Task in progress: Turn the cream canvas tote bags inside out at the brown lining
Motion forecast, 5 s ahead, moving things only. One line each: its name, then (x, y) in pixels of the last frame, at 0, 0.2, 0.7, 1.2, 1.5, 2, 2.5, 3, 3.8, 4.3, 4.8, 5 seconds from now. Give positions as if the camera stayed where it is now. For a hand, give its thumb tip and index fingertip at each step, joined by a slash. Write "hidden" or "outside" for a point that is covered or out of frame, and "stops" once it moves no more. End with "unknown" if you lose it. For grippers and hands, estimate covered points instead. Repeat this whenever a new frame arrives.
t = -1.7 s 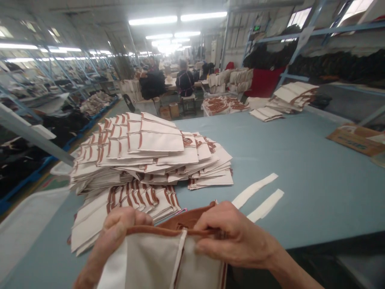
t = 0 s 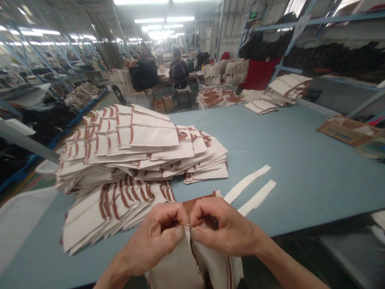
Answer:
cream canvas tote bag with brown lining: (194, 249) (191, 258) (194, 275) (201, 280) (199, 283) (195, 274) (190, 283) (195, 283) (188, 279) (186, 274) (187, 279) (183, 284)
left hand: (190, 229)/(178, 237) (185, 233)/(177, 245) (184, 245)/(178, 255) (180, 250)/(182, 262) (178, 253)/(180, 270) (176, 244)/(185, 253) (190, 258)/(185, 268) (187, 260)/(189, 278) (178, 261)/(177, 277) (177, 255)/(180, 269) (176, 255)/(176, 273) (173, 259)/(174, 276)
right hand: (191, 232)/(197, 234) (193, 233)/(196, 237) (200, 245)/(201, 256) (199, 248)/(204, 255) (200, 249)/(198, 253) (192, 249)/(199, 255) (199, 261)/(204, 263) (198, 262)/(207, 262) (193, 267)/(201, 272) (192, 257)/(195, 265) (195, 247)/(194, 255) (193, 253)/(192, 269)

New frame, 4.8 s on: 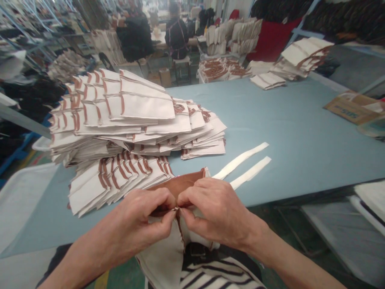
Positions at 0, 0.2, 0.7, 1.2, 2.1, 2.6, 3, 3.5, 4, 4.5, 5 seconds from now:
cream canvas tote bag with brown lining: (176, 227) (172, 231) (163, 235) (159, 229) (197, 218) (192, 215) (191, 224) (185, 233) (189, 237) (182, 232) (185, 227)
left hand: (166, 210)/(166, 224) (163, 213)/(164, 226) (158, 216)/(153, 229) (158, 201)/(165, 207) (174, 204)/(187, 215) (172, 195)/(179, 196) (180, 210)/(159, 219) (178, 231)/(169, 252) (167, 228)/(144, 259) (168, 258)/(147, 248) (155, 216)/(145, 232)
right hand: (184, 203)/(183, 209) (182, 207)/(181, 220) (177, 212)/(173, 218) (175, 202)/(178, 207) (203, 211)/(205, 212) (201, 201)/(198, 208) (202, 216)/(203, 226) (204, 237)/(195, 255) (191, 225)/(196, 225) (203, 198)/(210, 201) (211, 197)/(217, 201)

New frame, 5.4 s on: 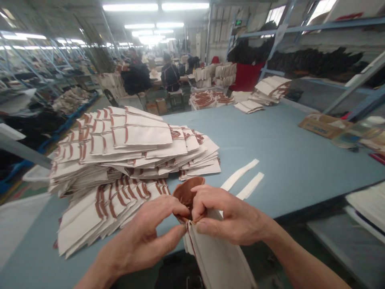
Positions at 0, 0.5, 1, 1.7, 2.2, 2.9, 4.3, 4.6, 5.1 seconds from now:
cream canvas tote bag with brown lining: (208, 245) (199, 244) (195, 243) (195, 232) (196, 232) (199, 222) (198, 232) (197, 232) (205, 231)
left hand: (182, 224)/(187, 225) (181, 217)/(184, 233) (182, 219)/(181, 236) (187, 216)/(181, 233) (191, 221)/(180, 235) (188, 213)/(190, 223) (181, 209)/(184, 221) (181, 211)/(186, 217) (178, 214)/(191, 209)
right hand: (193, 229)/(202, 231) (190, 217)/(201, 221) (180, 239)/(195, 221) (188, 221)/(198, 216) (188, 218)/(196, 213) (193, 201)/(197, 212) (195, 215)/(197, 212) (196, 214)/(199, 215) (192, 216)/(192, 217)

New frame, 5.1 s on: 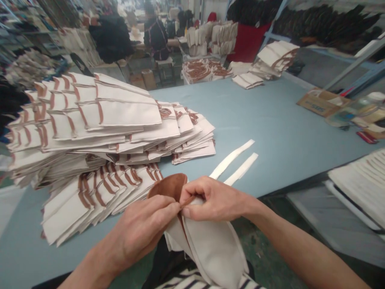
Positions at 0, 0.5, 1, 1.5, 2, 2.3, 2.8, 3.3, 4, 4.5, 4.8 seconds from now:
cream canvas tote bag with brown lining: (202, 233) (205, 223) (199, 218) (196, 215) (181, 210) (188, 216) (190, 210) (188, 206) (192, 210) (197, 222) (199, 230)
left hand: (168, 215)/(184, 208) (175, 201)/(189, 195) (175, 202)/(187, 207) (180, 201)/(183, 210) (185, 204)/(161, 217) (175, 207)/(167, 220) (185, 202)/(167, 220) unknown
right hand: (186, 214)/(186, 215) (182, 189)/(192, 201) (191, 200)/(197, 207) (190, 194)/(195, 205) (189, 197)/(195, 215) (184, 201)/(192, 205) (186, 200)/(190, 207) (206, 178)/(208, 182) (188, 193)/(196, 195) (194, 205)/(203, 208) (196, 212)/(206, 214)

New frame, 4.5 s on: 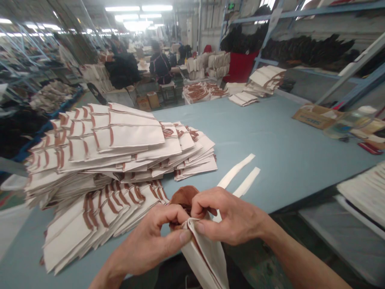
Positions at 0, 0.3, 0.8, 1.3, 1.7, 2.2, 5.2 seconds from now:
cream canvas tote bag with brown lining: (199, 242) (200, 250) (195, 255) (197, 250) (191, 246) (169, 216) (138, 239)
left hand: (191, 229)/(183, 241) (198, 232)/(185, 245) (192, 231)/(180, 248) (177, 219)/(173, 237) (173, 211)/(171, 229) (170, 213)/(177, 215) (164, 245)/(169, 246)
right hand: (195, 224)/(203, 228) (197, 232)/(206, 234) (194, 230)/(202, 235) (193, 226)/(195, 225) (185, 216)/(184, 208) (179, 211)/(184, 210) (192, 218)/(193, 219)

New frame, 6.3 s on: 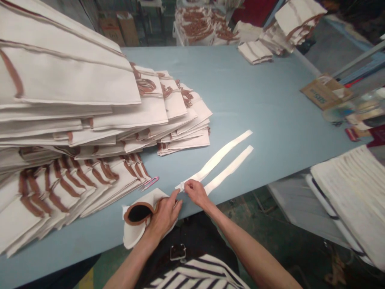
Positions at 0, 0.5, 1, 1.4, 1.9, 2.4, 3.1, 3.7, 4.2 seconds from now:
cream canvas tote bag with brown lining: (142, 218) (144, 212) (145, 210) (145, 208) (145, 207) (146, 208) (141, 218) (132, 250) outside
white backing paper strip: (214, 161) (218, 159) (226, 152) (220, 155) (230, 151) (226, 158) (207, 188) (176, 253) outside
left hand: (180, 202)/(180, 193) (182, 200)/(180, 193) (183, 199)/(181, 192) (181, 197)/(184, 184) (183, 196)/(186, 182) (182, 196)/(185, 183) (174, 187)/(171, 196) (170, 227)/(165, 192) (182, 287)/(201, 277)
right hand: (182, 185)/(184, 181) (206, 172)/(205, 171) (228, 147)/(225, 147) (227, 151)/(223, 151) (243, 142)/(240, 142) unknown

